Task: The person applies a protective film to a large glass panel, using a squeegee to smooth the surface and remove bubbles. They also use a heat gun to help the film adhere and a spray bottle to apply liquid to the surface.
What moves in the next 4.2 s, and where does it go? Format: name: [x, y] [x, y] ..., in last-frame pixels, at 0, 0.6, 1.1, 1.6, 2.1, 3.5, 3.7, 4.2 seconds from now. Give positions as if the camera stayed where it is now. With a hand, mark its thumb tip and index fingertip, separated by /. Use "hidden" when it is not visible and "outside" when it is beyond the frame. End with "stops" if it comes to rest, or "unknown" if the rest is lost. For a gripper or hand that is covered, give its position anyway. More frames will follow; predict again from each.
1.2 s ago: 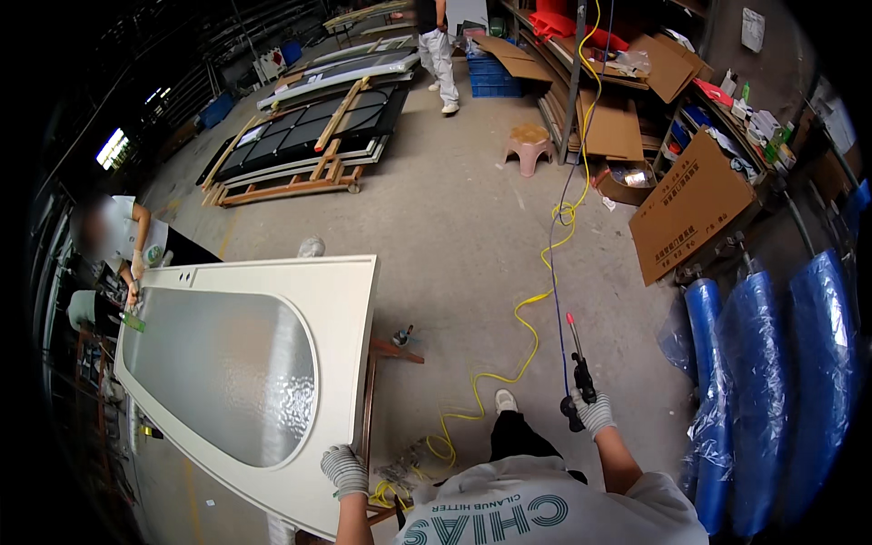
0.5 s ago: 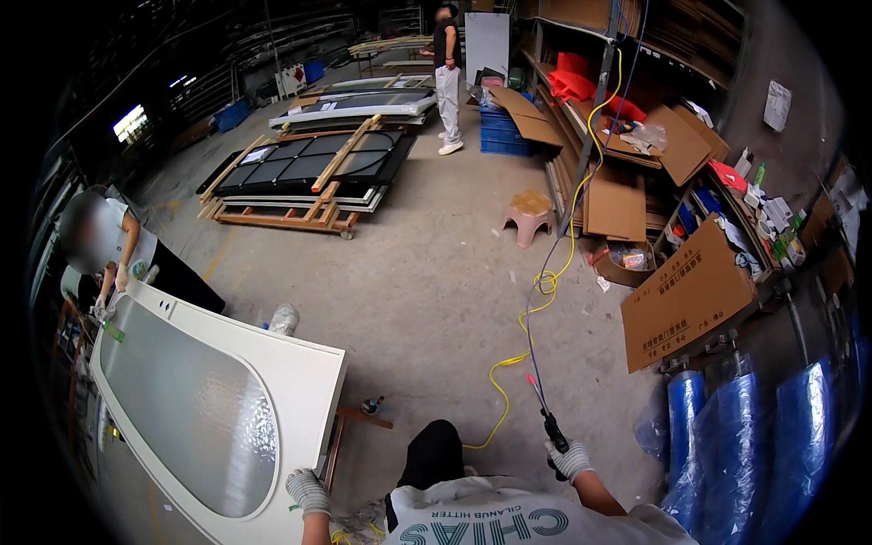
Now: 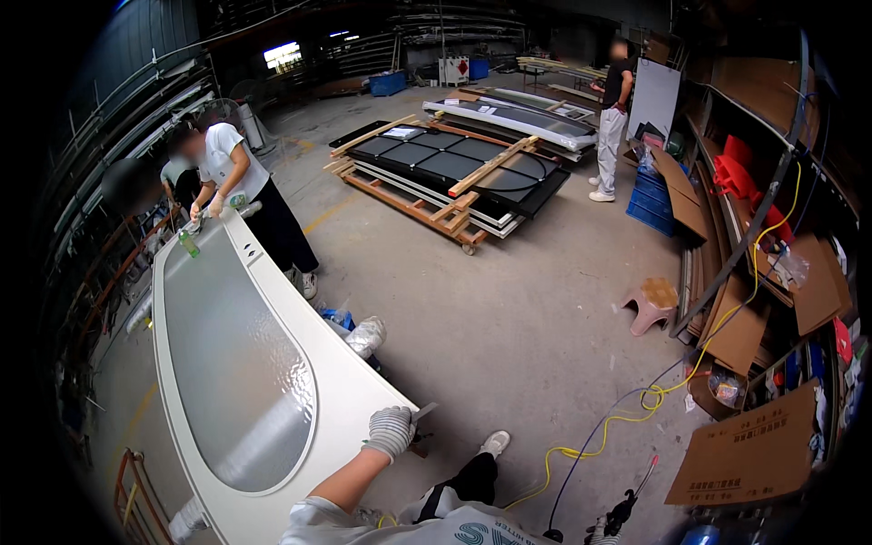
black air gun with red tip and blue hose: [620, 514] [726, 411] [782, 319] [799, 205] [799, 120] [795, 142] stops
metal scraper blade with green ribbon: [424, 411] [501, 342] [549, 313] hidden hidden hidden hidden hidden
left hand: [412, 422]/[404, 419] [497, 346]/[486, 352] [548, 315]/[538, 320] [569, 272]/[560, 280] [579, 250]/[572, 256] [621, 245]/[615, 254] [614, 249]/[608, 258] [608, 260]/[604, 268]
right hand: [602, 517]/[600, 519] [719, 397]/[724, 396] [777, 308]/[783, 306] [792, 200]/[795, 197] [790, 119]/[797, 125] [788, 145]/[797, 156] stops

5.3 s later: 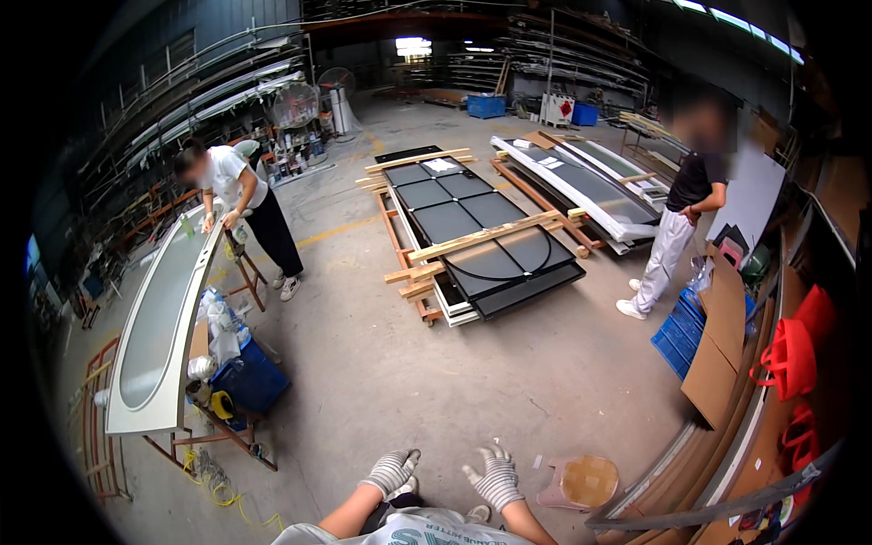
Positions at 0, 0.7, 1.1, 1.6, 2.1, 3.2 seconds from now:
metal scraper blade with green ribbon: [407, 458] [287, 429] [218, 445] [192, 454] [168, 426] [153, 427]
left hand: [416, 454]/[416, 456] [288, 430]/[306, 423] [216, 437]/[236, 432] [193, 445]/[213, 448] [191, 487]/[195, 491] [134, 498]/[139, 501]
right hand: [467, 468]/[481, 450] [310, 457]/[312, 455] [257, 453]/[265, 461] [211, 436]/[215, 437] [168, 432]/[175, 437] [151, 430]/[155, 432]

